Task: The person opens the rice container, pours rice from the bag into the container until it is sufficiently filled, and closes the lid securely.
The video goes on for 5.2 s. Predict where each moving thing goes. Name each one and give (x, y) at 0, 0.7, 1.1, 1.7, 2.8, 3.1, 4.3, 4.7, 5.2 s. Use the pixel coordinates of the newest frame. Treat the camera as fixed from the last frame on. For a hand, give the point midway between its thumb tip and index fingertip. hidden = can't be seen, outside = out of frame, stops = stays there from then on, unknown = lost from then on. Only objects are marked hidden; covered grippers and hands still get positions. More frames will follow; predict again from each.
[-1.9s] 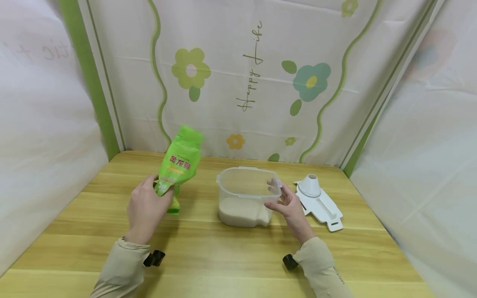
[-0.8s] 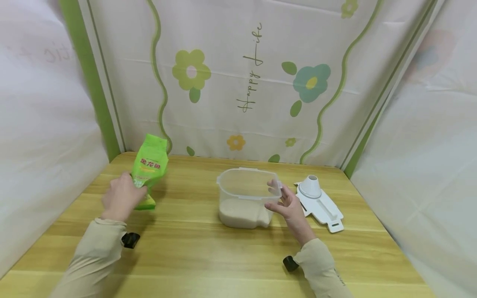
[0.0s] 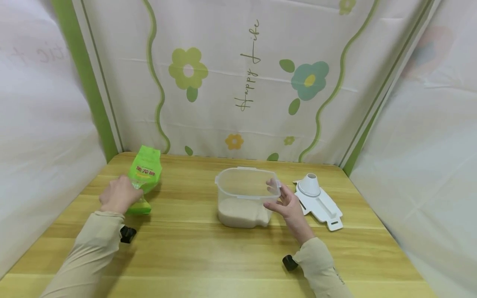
left hand: (129, 194) (132, 192) (136, 193) (139, 195) (141, 196) (143, 195) (161, 169) (189, 177) (216, 188)

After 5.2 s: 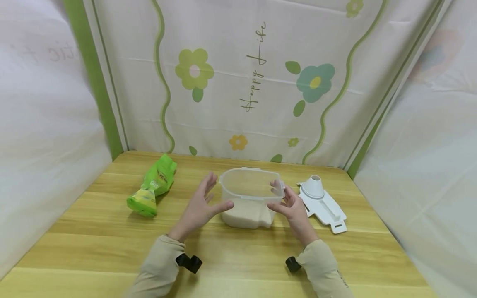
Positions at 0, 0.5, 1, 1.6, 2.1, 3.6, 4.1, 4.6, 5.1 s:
right hand: (272, 193) (273, 194) (273, 194) (295, 191) (332, 191) (329, 197) (327, 200) (328, 200) (329, 195)

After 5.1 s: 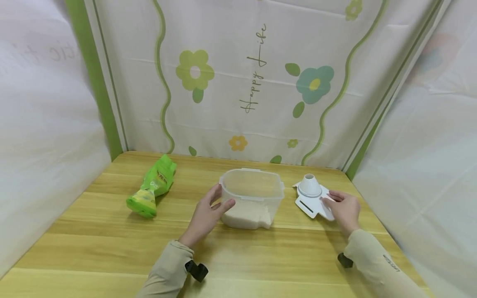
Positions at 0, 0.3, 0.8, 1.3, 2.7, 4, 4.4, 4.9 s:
white container lid with spout: (315, 198) (315, 195) (313, 189) (312, 180) (286, 172) (252, 182) stops
right hand: (328, 196) (327, 193) (327, 187) (327, 178) (303, 167) (268, 173) (264, 172) (261, 173)

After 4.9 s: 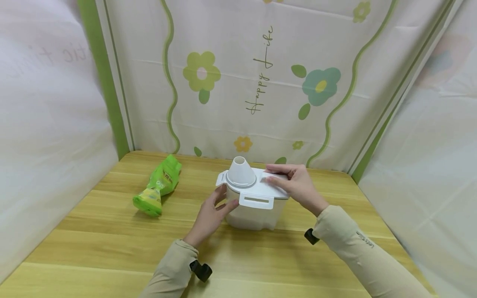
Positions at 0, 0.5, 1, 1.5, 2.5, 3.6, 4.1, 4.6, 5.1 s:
left hand: (231, 193) (232, 193) (232, 193) (231, 194) (232, 193) (226, 193) (221, 187) (220, 180) (227, 183)
right hand: (266, 174) (266, 174) (264, 176) (265, 177) (264, 176) (276, 173) (284, 180) stops

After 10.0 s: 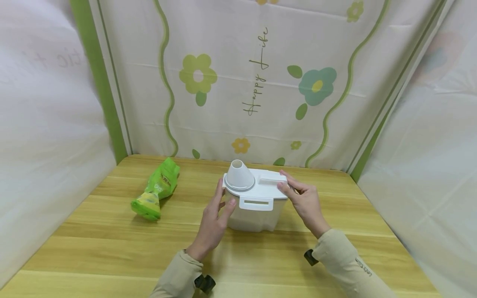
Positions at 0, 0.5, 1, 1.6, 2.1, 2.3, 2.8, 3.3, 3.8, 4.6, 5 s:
left hand: (227, 189) (227, 190) (228, 190) (228, 189) (227, 185) (230, 180) (238, 180) stops
right hand: (281, 180) (281, 181) (281, 181) (281, 180) (283, 180) (288, 181) (289, 188) (287, 188) stops

